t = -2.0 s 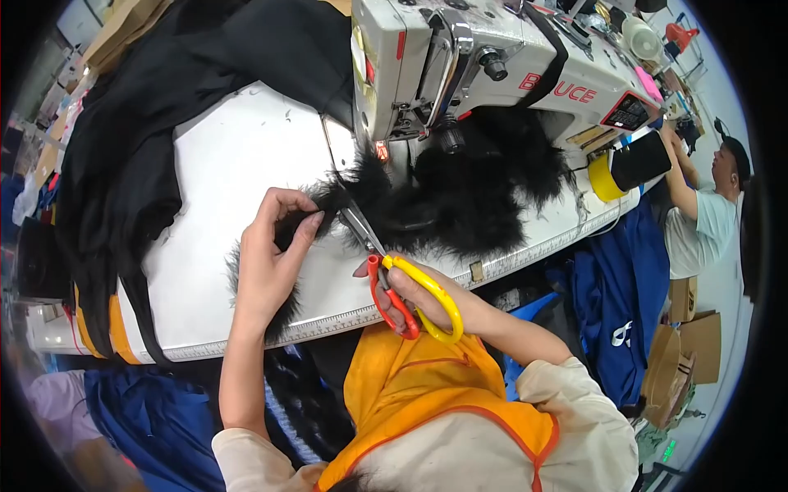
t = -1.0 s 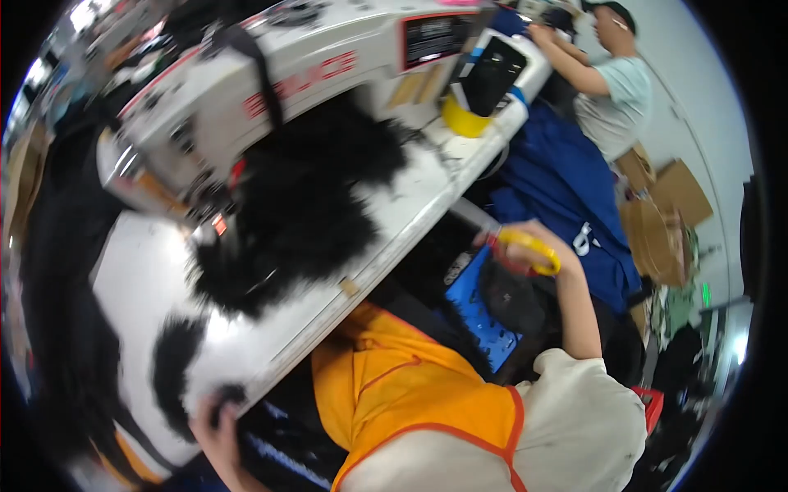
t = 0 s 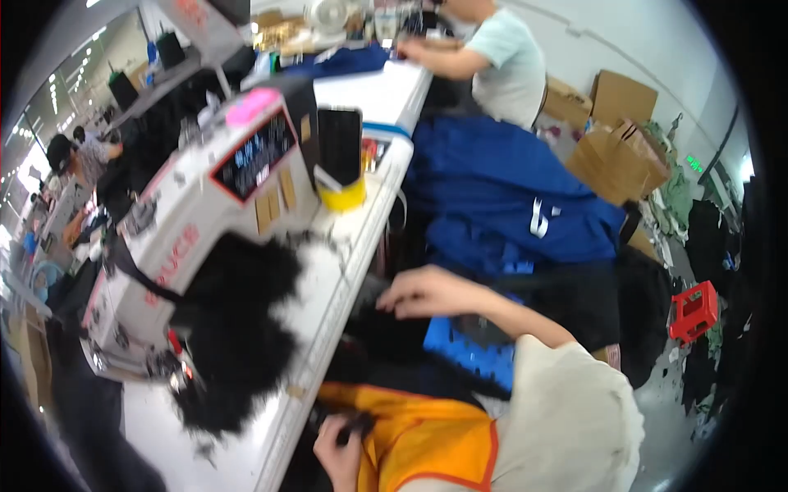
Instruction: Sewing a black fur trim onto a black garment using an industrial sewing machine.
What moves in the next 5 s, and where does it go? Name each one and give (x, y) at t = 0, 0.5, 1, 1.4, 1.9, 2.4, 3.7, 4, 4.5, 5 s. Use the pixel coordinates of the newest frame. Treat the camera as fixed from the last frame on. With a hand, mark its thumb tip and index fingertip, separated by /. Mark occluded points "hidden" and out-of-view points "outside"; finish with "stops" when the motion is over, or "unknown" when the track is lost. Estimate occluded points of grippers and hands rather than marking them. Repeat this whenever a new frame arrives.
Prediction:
short black fur offcut: (355, 424) (397, 387) (450, 351) hidden hidden hidden hidden hidden hidden hidden
black garment with fur edging: (84, 394) (84, 394) (84, 394) (84, 394) (98, 393) (101, 419) (94, 382) (93, 384) (108, 412) (135, 444)
left hand: (356, 425)/(352, 423) (395, 451)/(376, 420) (349, 453)/(337, 439) (331, 455)/(328, 449) (233, 423)/(214, 406) (236, 422)/(221, 407) (190, 376)/(180, 368) (172, 353)/(168, 343) unknown
right hand: (401, 314)/(383, 300) (406, 390)/(390, 392) (492, 348)/(481, 343) (528, 383)/(520, 377) outside outside (261, 364)/(222, 372) (235, 333)/(208, 329) (207, 270)/(189, 261) (248, 314)/(230, 315)

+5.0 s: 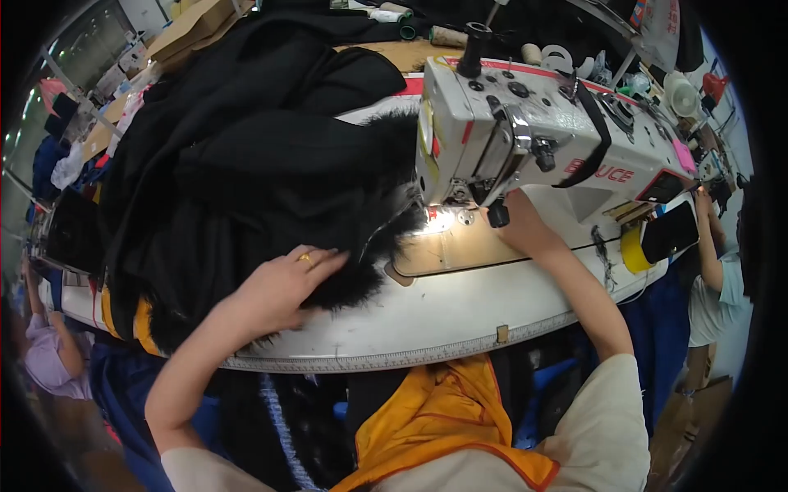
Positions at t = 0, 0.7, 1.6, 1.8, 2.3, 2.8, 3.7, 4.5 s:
black garment with fur edging: (246, 178) (225, 235) (263, 215) (242, 224) (280, 199) (305, 320) (291, 311) (291, 311)
long black fur trim strip: hidden hidden hidden hidden hidden hidden (352, 405) (479, 428)
left hand: (317, 306)/(344, 263) (241, 292)/(225, 261) (292, 238)/(312, 204) (316, 207)/(321, 182) (398, 194)/(399, 168) (365, 242)/(378, 216) (356, 436)/(362, 427) (415, 434)/(415, 414)
right hand: (492, 221)/(475, 201) (333, 352)/(312, 315) (419, 323)/(388, 305) (407, 314)/(391, 303) (444, 278)/(416, 253) (465, 257)/(437, 235) (429, 425)/(406, 414) (502, 411)/(490, 408)

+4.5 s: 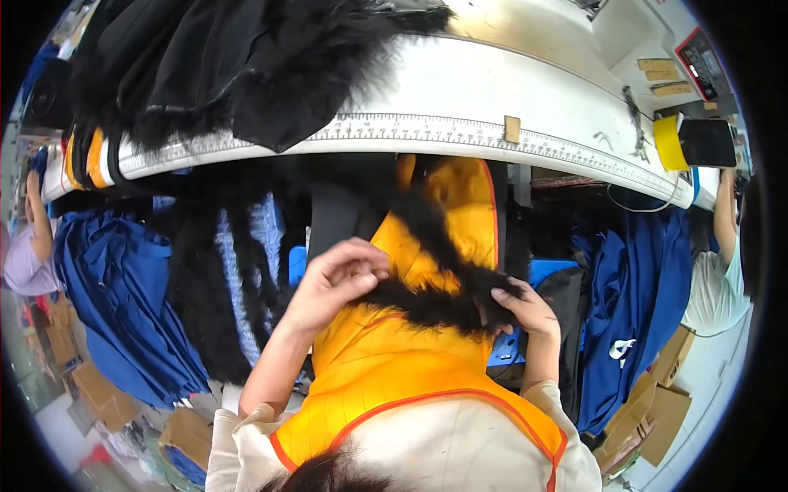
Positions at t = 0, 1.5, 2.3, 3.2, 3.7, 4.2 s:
black garment with fur edging: (234, 61) (234, 61) (234, 61) (234, 61) outside outside
long black fur trim strip: (462, 301) (433, 293) (454, 273) (487, 258) (543, 183) (532, 158)
left hand: (373, 283)/(378, 253) (243, 253)/(235, 218) (388, 213)/(389, 185) (462, 168)/(468, 157) (339, 67)/(379, 36) (364, 42)/(395, 21)
right hand: (492, 290)/(478, 284) (401, 229)/(390, 221) (464, 212)/(450, 219) (494, 187)/(482, 161) (502, 76)/(488, 51) (445, 43)/(425, 25)

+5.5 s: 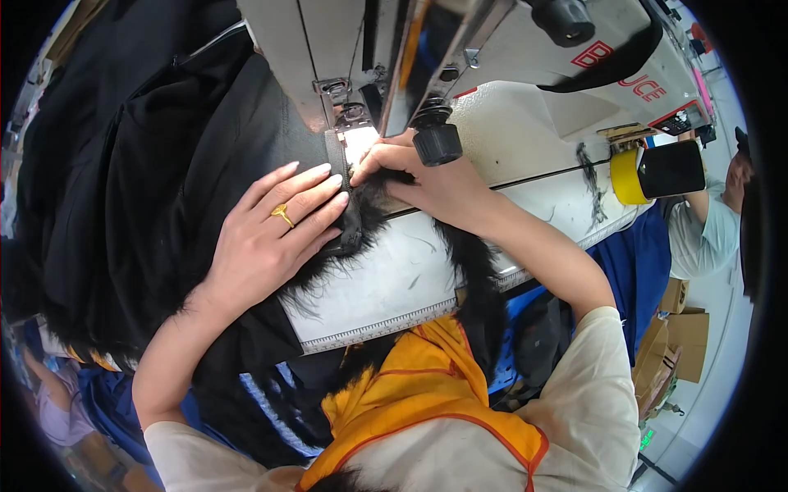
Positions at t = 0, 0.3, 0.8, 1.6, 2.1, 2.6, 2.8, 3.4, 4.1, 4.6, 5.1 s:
black garment with fur edging: (160, 172) (164, 169) (157, 166) (142, 164) (147, 162) (159, 166) (147, 161) (145, 167) (119, 129) (127, 171) (156, 172)
long black fur trim strip: (478, 289) (479, 289) (477, 290) (472, 276) (477, 287) (471, 295) (450, 308) (372, 334) (351, 327) (372, 354) (333, 339)
left hand: (328, 231)/(338, 198) (325, 230)/(338, 196) (325, 229)/(338, 199) (333, 192)/(325, 154) (330, 198)/(324, 152) (299, 233)/(329, 193) (297, 229)/(322, 193) (321, 224)/(344, 194) (294, 223)/(309, 195) (279, 228)/(325, 199) (307, 205)/(338, 178)
right hand: (386, 187)/(365, 177) (389, 185)/(368, 175) (377, 195)/(358, 184) (393, 163)/(397, 160) (391, 152)/(399, 148) (387, 183)/(393, 168) (358, 217)/(361, 198) (382, 217)/(372, 183) (352, 199)/(340, 177) (376, 186)/(361, 175) (401, 183)/(379, 175)

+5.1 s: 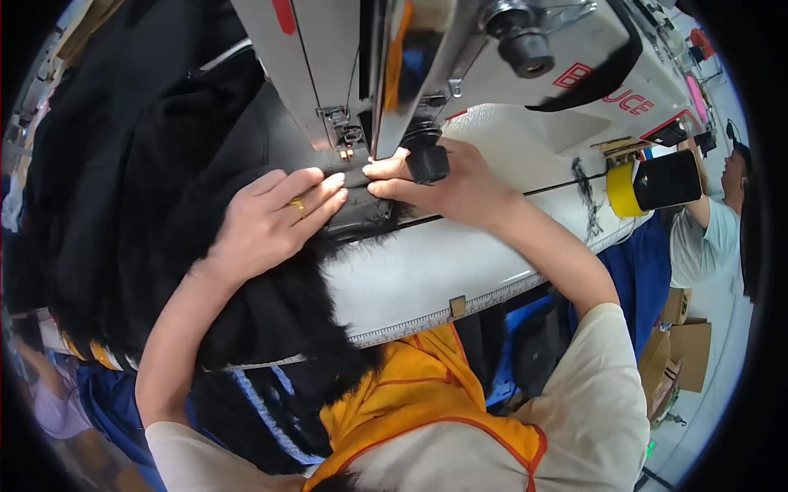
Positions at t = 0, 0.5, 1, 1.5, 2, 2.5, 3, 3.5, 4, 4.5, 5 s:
black garment with fur edging: (166, 178) (157, 153) (161, 167) (173, 200) (173, 195) (170, 195) (173, 171) (154, 193) (171, 218) (163, 166) (158, 175)
long black fur trim strip: (332, 344) (328, 313) (335, 320) (361, 356) (392, 342) (376, 338) (372, 317) (374, 335) (372, 348) (379, 310) (385, 319)
left hand: (311, 217)/(340, 191) (305, 196)/(332, 167) (308, 194)/(333, 165) (296, 211)/(313, 188) (311, 207)/(335, 177) (297, 220)/(327, 187) (297, 194)/(324, 169) (287, 199)/(316, 160) (320, 217)/(337, 190) (308, 182)/(337, 162) (314, 184)/(335, 163)
right hand: (401, 198)/(380, 190) (412, 179)/(411, 172) (409, 164)/(410, 158) (408, 157)/(390, 154) (421, 172)/(382, 166) (414, 178)/(378, 167) (423, 158)/(400, 147) (417, 147)/(402, 141) (415, 182)/(372, 162) (424, 165)/(401, 148) (423, 169)/(400, 150)

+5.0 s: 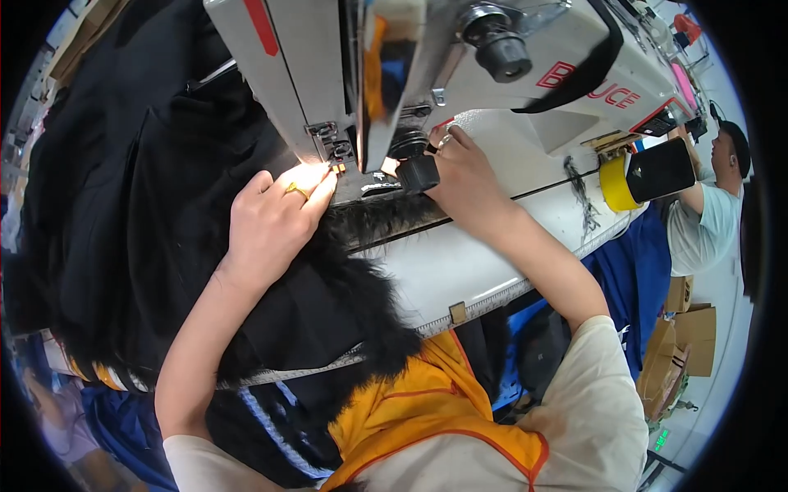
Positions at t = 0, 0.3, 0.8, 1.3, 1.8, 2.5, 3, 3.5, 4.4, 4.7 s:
black garment with fur edging: (154, 197) (148, 223) (146, 234) (154, 216) (154, 216) (154, 216) (154, 216) (154, 216) (148, 192) (162, 169)
long black fur trim strip: (384, 330) (386, 353) (282, 384) (312, 367) (312, 367) (312, 367) (312, 367) (312, 367) (249, 302) (243, 266)
left hand: (308, 199)/(327, 178) (278, 279)/(278, 203) (224, 298)/(252, 266) (394, 383)/(402, 373) (484, 426)/(290, 226) (397, 331)/(343, 209) (345, 278)/(313, 186) outside/(408, 491) (220, 283)/(158, 244) unknown
right hand: (415, 178)/(391, 161) (408, 161)/(387, 149) (418, 251)/(393, 197) (519, 446)/(522, 443) unknown

